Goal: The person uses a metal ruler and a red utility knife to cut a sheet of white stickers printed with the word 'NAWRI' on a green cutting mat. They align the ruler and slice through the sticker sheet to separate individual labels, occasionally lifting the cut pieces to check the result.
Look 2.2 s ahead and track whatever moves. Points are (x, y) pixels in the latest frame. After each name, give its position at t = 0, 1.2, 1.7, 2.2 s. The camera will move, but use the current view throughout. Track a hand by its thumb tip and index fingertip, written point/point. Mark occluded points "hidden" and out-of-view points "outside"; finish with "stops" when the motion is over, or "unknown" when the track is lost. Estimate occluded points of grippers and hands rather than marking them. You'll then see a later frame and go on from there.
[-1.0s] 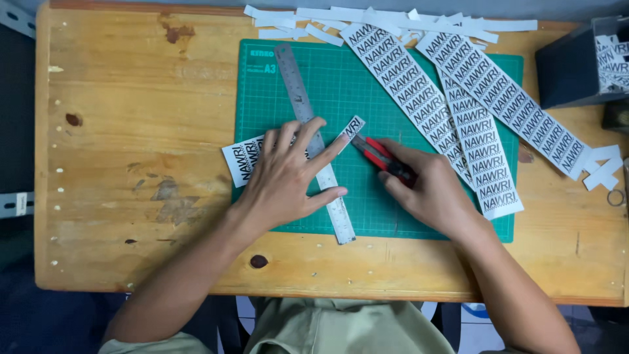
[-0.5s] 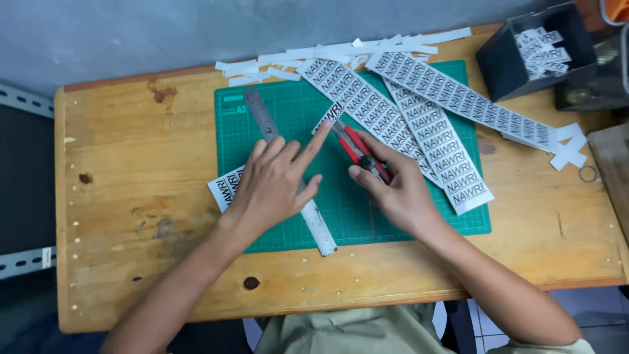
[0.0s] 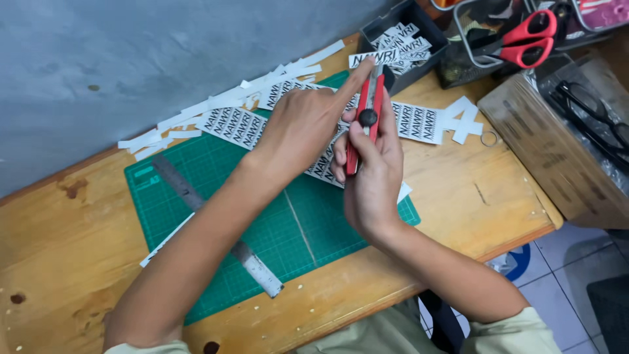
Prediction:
red utility knife: (366, 118) (292, 171) (284, 187) (261, 213)
short NAWRI sticker sheet: (169, 241) (185, 245) (190, 235) (191, 237)
left hand: (330, 115)/(369, 60) (192, 244)/(179, 207) (200, 230)/(187, 192) (232, 241)/(191, 200)
right hand: (355, 125)/(381, 87) (286, 184)/(281, 145) (278, 198)/(274, 164) (269, 231)/(251, 195)

